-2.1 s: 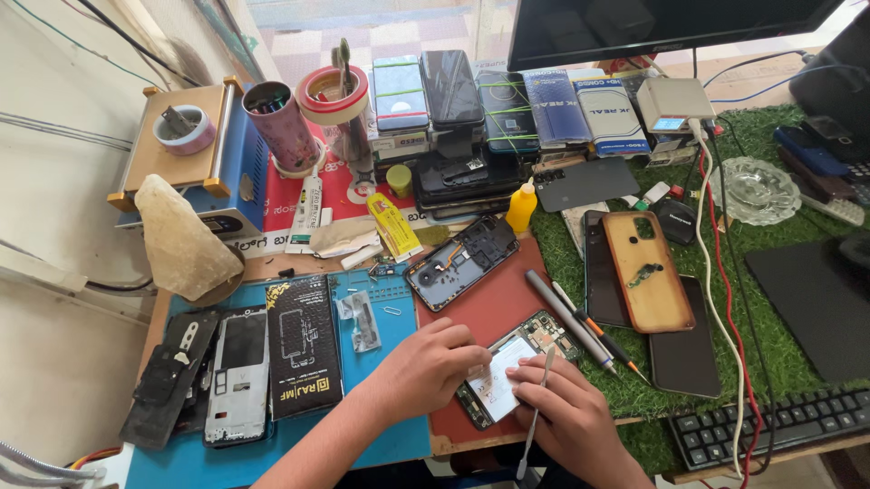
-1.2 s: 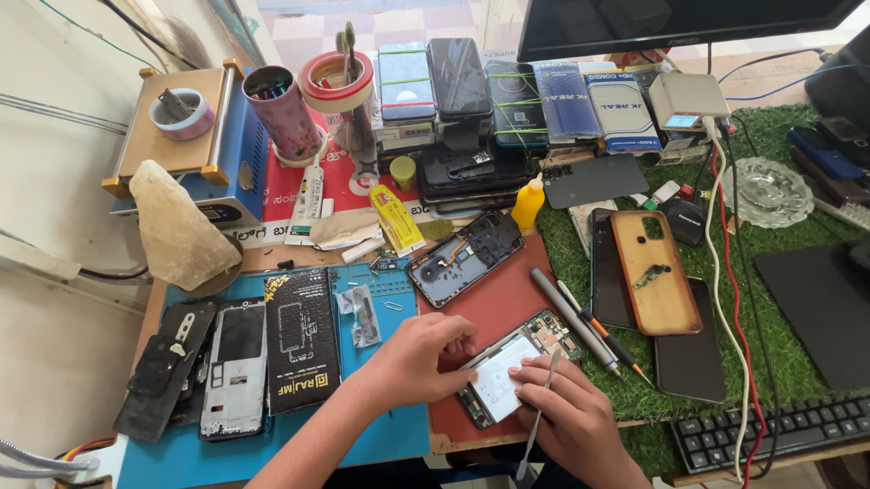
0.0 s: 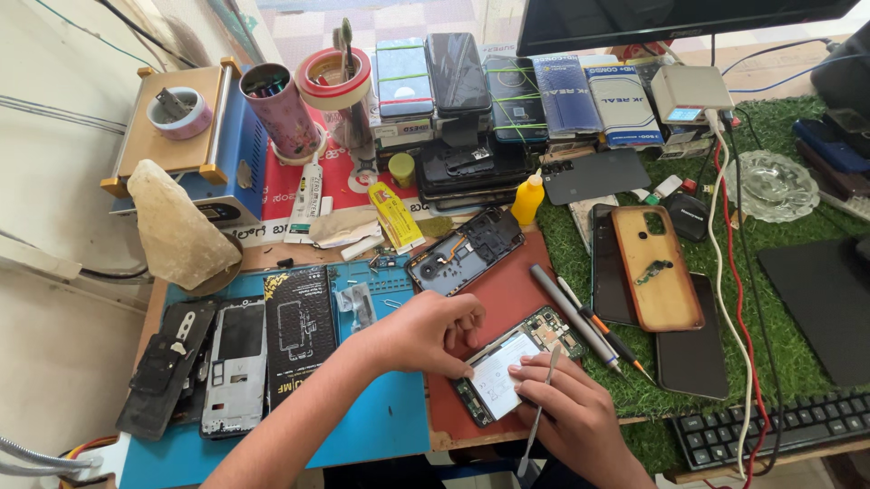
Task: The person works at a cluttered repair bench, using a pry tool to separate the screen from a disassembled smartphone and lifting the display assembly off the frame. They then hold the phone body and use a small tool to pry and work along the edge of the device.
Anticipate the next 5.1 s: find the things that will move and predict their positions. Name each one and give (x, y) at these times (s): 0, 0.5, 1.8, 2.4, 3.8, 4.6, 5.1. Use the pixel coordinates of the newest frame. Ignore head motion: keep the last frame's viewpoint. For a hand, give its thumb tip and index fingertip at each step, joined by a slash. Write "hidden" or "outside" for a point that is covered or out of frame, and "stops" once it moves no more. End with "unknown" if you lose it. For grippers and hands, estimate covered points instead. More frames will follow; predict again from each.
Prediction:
thin metal pry tool: (538, 412) (538, 412) (537, 408) (535, 401) (529, 402) stops
left hand: (463, 375)/(476, 327) (464, 372)/(480, 323) (464, 368)/(475, 318) (463, 361)/(470, 322) (455, 378)/(454, 363) (433, 361)/(428, 360) (447, 367)/(459, 367)

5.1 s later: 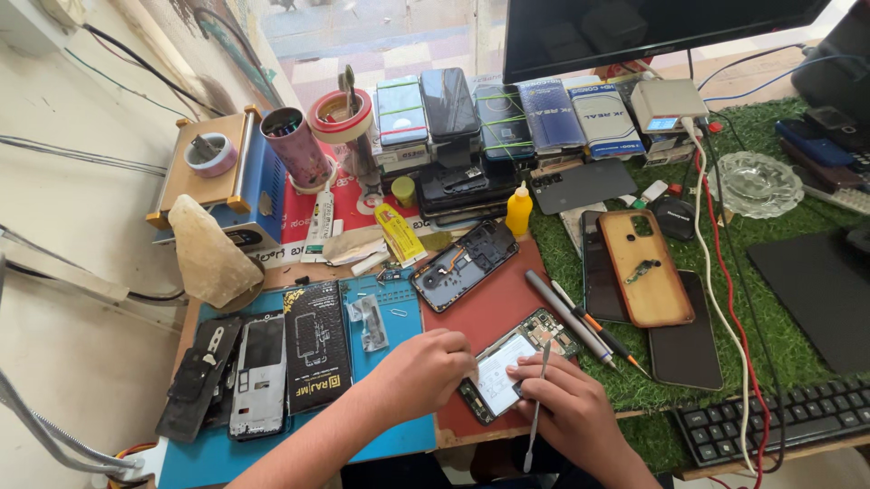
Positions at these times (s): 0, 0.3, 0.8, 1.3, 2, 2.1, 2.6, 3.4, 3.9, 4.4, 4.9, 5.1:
left hand: (459, 378)/(471, 378) (470, 381)/(461, 375) (466, 376)/(458, 376) (474, 371)/(464, 364) (472, 368)/(479, 354) (474, 367)/(480, 349) (479, 367)/(473, 356) (480, 355)/(489, 351) (491, 358)/(493, 344) (508, 356)/(510, 341) stops

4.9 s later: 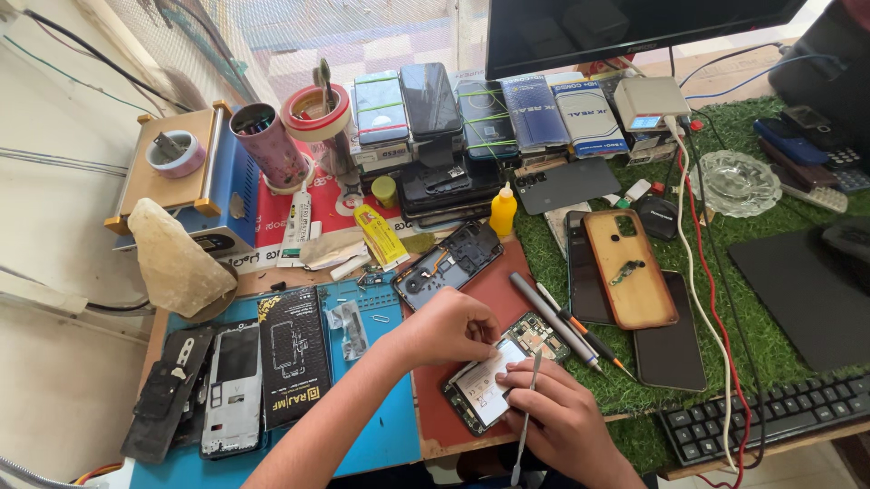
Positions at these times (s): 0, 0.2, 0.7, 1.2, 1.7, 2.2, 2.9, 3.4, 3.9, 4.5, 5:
left hand: (492, 356)/(490, 339) (492, 355)/(491, 338) (489, 348)/(491, 333) (483, 346)/(489, 334) (480, 355)/(477, 350) (482, 366)/(480, 346) (482, 359)/(474, 353) (482, 367)/(479, 347) (480, 358)/(478, 341) (485, 358)/(481, 356) (483, 364)/(476, 354)

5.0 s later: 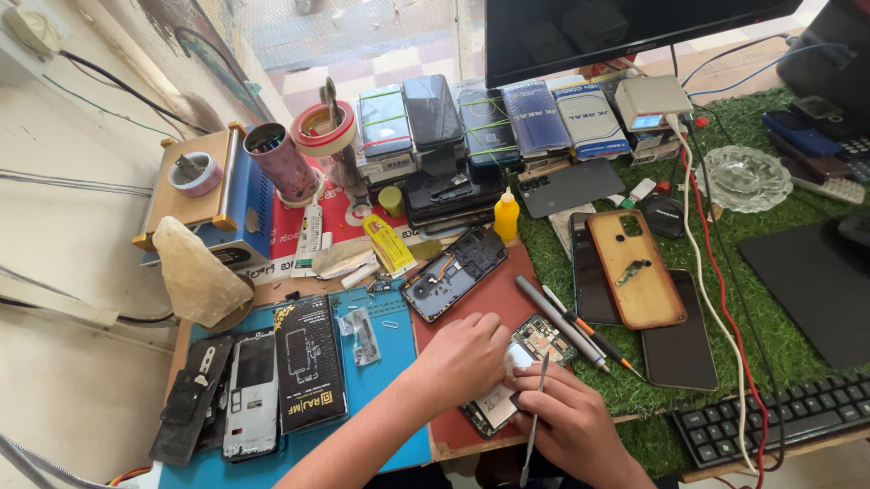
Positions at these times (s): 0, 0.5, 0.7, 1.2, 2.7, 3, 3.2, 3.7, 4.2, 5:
white phone battery: (502, 388) (506, 384) (508, 383) (520, 387) (589, 429) (550, 448) (520, 428) (462, 253) (475, 257) (478, 255)
thin metal pry tool: (534, 420) (537, 416) (536, 416) (560, 417) (656, 458) (626, 412) (600, 457) (582, 401) (587, 413) (615, 412)
left hand: (497, 369)/(489, 358) (502, 358)/(494, 353) (502, 356)/(491, 344) (496, 348)/(491, 346) (494, 390)/(485, 380) (505, 404)/(527, 431) (504, 418)/(513, 411) (461, 249)/(455, 241) (473, 243)/(466, 240) (471, 249)/(461, 245)
right hand: (517, 416)/(523, 402) (517, 413)/(524, 398) (518, 412)/(525, 400) (549, 403)/(540, 393) (613, 428)/(613, 403) (585, 460)/(584, 448) (550, 462)/(560, 464) (555, 384)/(579, 385) (557, 392)/(580, 393) (593, 385)/(587, 379)

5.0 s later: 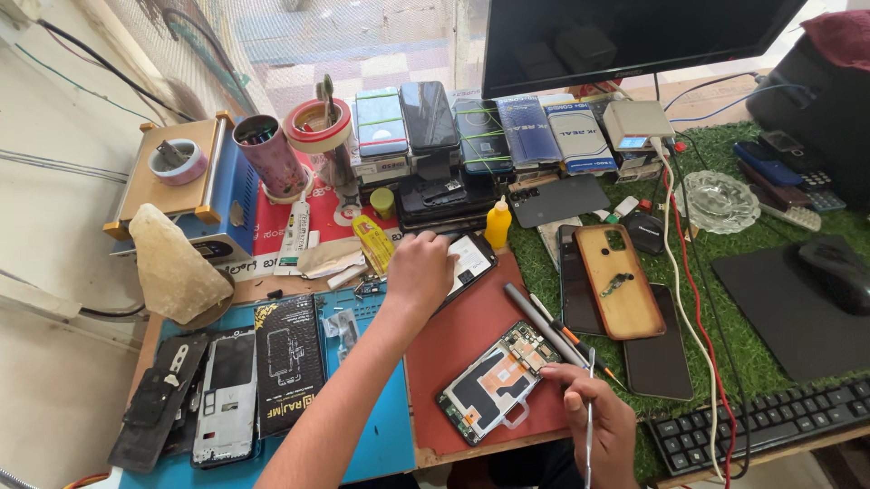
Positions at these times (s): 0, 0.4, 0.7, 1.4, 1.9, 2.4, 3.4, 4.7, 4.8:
opened smartphone body: (500, 382) (500, 384) (504, 382) (486, 380) (491, 381) (493, 377) (496, 372) (515, 361) (514, 363)
thin metal pry tool: (590, 421) (585, 419) (552, 419) (520, 408) (534, 420) (531, 413) (511, 430) (543, 409) (546, 413)
left hand: (455, 256)/(445, 251) (490, 331)/(462, 328) (476, 384)/(456, 376) (492, 419)/(480, 421) (470, 419)/(464, 376) (484, 421)/(468, 355) (505, 445)/(477, 353) (494, 386)/(494, 364) (494, 387)/(490, 368)
right hand: (569, 395)/(564, 388) (560, 398)/(565, 395) (530, 397)/(549, 394) (516, 407)/(531, 398) (508, 445)/(550, 403) (508, 452)/(541, 394) (501, 427)/(525, 432) (538, 401)/(547, 402) (535, 403)/(545, 403)

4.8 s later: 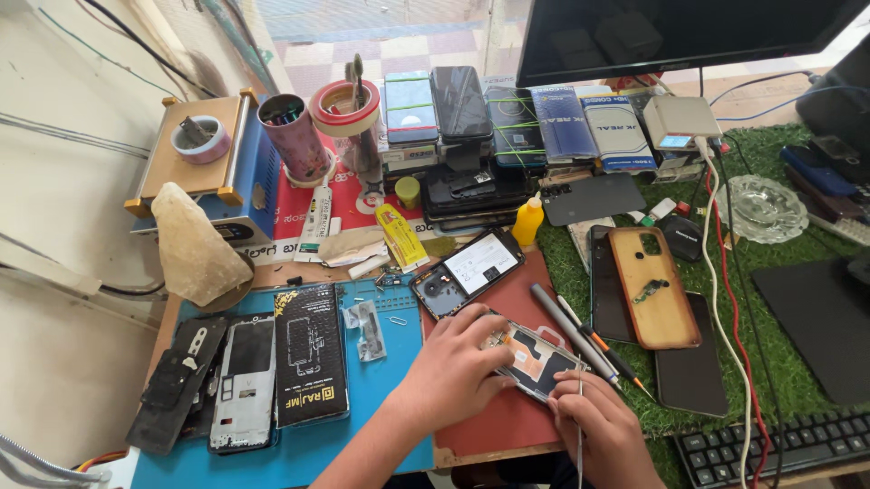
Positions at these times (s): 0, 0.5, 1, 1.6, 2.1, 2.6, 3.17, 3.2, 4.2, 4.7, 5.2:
opened smartphone body: (531, 363) (516, 373) (506, 378) (503, 378) (500, 379) (501, 380) (502, 378) (501, 377) (494, 377) stops
thin metal pry tool: (580, 427) (576, 423) (606, 392) (569, 336) stops
left hand: (509, 385)/(506, 366) (487, 401)/(486, 389) (484, 406)/(480, 394) (483, 403)/(477, 393) (484, 402)/(476, 392) (484, 401)/(479, 389) (482, 394)/(476, 381) (482, 393)/(477, 380) (482, 405)/(481, 391) (480, 389)/(485, 379) (486, 385)/(484, 378)
right hand: (550, 404)/(561, 404) (546, 404)/(548, 399) (573, 370)/(577, 354) (568, 364)/(555, 337) (532, 408)/(535, 402) (530, 403)/(530, 394) (525, 396)/(530, 391) (525, 397)/(530, 391) (502, 398)/(498, 386) stops

